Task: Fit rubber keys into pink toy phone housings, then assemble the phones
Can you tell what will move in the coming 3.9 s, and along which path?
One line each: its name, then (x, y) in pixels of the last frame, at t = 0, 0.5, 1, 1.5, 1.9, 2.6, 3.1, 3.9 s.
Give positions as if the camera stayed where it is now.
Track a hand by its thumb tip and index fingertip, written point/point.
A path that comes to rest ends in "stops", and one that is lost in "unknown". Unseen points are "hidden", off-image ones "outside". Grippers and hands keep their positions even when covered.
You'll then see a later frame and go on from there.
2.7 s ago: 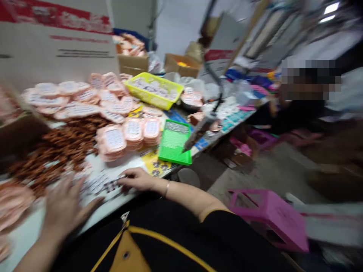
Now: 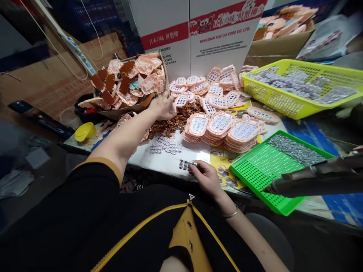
pink toy phone front housing: (172, 109) (160, 106) (141, 135) (150, 166) (149, 171) (152, 177) (151, 176) (150, 174)
white rubber keypad: (185, 165) (186, 162) (183, 152) (164, 163) (164, 166) (161, 173) stops
left hand: (174, 116)/(175, 103) (166, 113)/(160, 100) (158, 149)/(145, 126) (150, 153)/(172, 159) (156, 156)/(169, 161) (158, 160)/(172, 169) (158, 158)/(170, 165) (155, 160)/(172, 165)
right hand: (190, 165)/(187, 166) (189, 162)/(189, 164) (186, 152)/(187, 153) (165, 161)/(169, 162) (165, 164)/(170, 164) (169, 172)/(164, 173) (162, 179)/(163, 168) (160, 183)/(159, 172)

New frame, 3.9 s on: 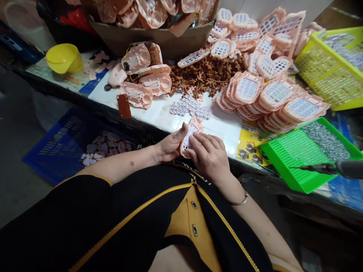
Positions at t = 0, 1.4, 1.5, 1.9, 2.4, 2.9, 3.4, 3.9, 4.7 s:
pink toy phone front housing: (191, 137) (168, 108) (168, 109) (169, 108) (170, 108) (170, 109) (191, 110) (195, 110) (196, 109)
white rubber keypad: (191, 135) (168, 106) (168, 107) (169, 107) (169, 107) (170, 108) (191, 109) (195, 109) (196, 109)
left hand: (186, 120)/(205, 131) (152, 95)/(179, 101) (153, 95)/(179, 101) (153, 98)/(179, 103) (153, 97)/(181, 102) (156, 97)/(180, 103) (180, 94)/(198, 100) (187, 95)/(204, 103) (189, 104)/(203, 103)
right hand: (188, 149)/(187, 137) (207, 92)/(207, 96) (209, 92)/(208, 97) (198, 96)/(199, 100) (203, 94)/(200, 97) (203, 99)/(202, 101) (227, 130)/(223, 126) (219, 123)/(214, 122) (196, 128)/(193, 126)

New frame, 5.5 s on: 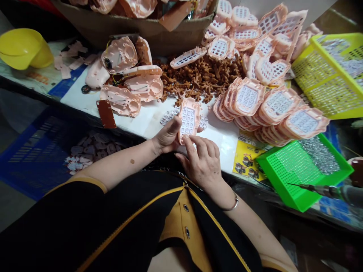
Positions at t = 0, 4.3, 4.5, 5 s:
pink toy phone front housing: (188, 121) (324, 118) stops
white rubber keypad: (188, 120) (324, 117) stops
left hand: (177, 117)/(197, 120) (229, 158)/(225, 154) (229, 159)/(224, 153) (234, 161)/(229, 149)

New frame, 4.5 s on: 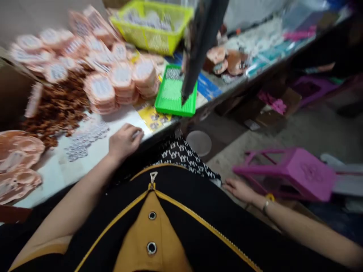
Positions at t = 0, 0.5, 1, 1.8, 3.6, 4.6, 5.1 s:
white power bank with cable: hidden (222, 182) (205, 177) (219, 172) (215, 89) stops
left hand: (141, 134)/(140, 133) (144, 132)/(140, 128) (144, 132)/(139, 129) (142, 133)/(140, 131) (132, 142)/(134, 141) (124, 150)/(127, 148) (123, 148)/(126, 147)
right hand: (222, 187)/(227, 193) (234, 188)/(240, 192) (217, 186)/(211, 180) (230, 179)/(229, 176) (160, 115)/(159, 111) (149, 65)/(160, 59) (155, 60)/(160, 58)

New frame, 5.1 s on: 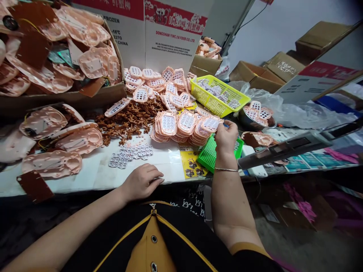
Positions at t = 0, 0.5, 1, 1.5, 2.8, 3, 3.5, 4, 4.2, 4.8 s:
pink toy phone front housing: (211, 125) (166, 155) (151, 168) (151, 170) (152, 169) (156, 168) (205, 127) stops
white rubber keypad: (211, 124) (166, 153) (150, 165) (150, 169) (151, 167) (155, 166) (204, 126) stops
left hand: (162, 179)/(163, 178) (144, 142)/(171, 144) (133, 151)/(162, 153) (135, 155)/(158, 152) (136, 156)/(158, 153) (139, 151)/(165, 151) (128, 147)/(146, 149) (119, 163)/(123, 152) (92, 168)/(75, 150) (85, 169)/(67, 150)
right hand: (220, 122)/(222, 121) (177, 150)/(176, 144) (156, 184)/(152, 184) (151, 189)/(152, 188) (158, 196)/(148, 190) (167, 195)/(156, 190) (205, 134)/(200, 134) (183, 148)/(184, 141) (154, 161)/(152, 156) (134, 142)/(134, 139)

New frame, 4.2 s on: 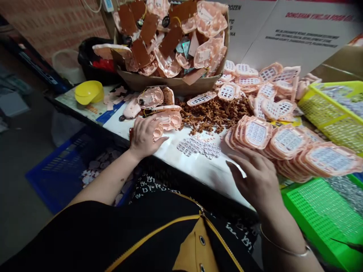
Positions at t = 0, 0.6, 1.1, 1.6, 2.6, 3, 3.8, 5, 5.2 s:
pink toy phone front housing: (202, 98) (202, 98) (202, 98) (208, 105) (190, 151) (187, 147) (195, 152) (205, 156) (202, 154)
white rubber keypad: (212, 151) (212, 151) (212, 151) (212, 151) (212, 151) (209, 151) (229, 151) (206, 152) (202, 150)
left hand: (169, 141)/(164, 122) (161, 138)/(157, 120) (174, 158)/(175, 145) (183, 155)/(185, 143) (183, 134)/(204, 144) (182, 142)/(196, 143) (194, 156)/(204, 147) (203, 163)/(215, 152) (199, 159)/(214, 152)
right hand: (228, 162)/(227, 156) (206, 133)/(206, 131) (198, 112)/(195, 112) (215, 113)/(210, 112) (222, 165)/(217, 156) (213, 155)/(211, 150) (234, 155)/(230, 152) (206, 167)/(202, 155) (199, 170)/(196, 159)

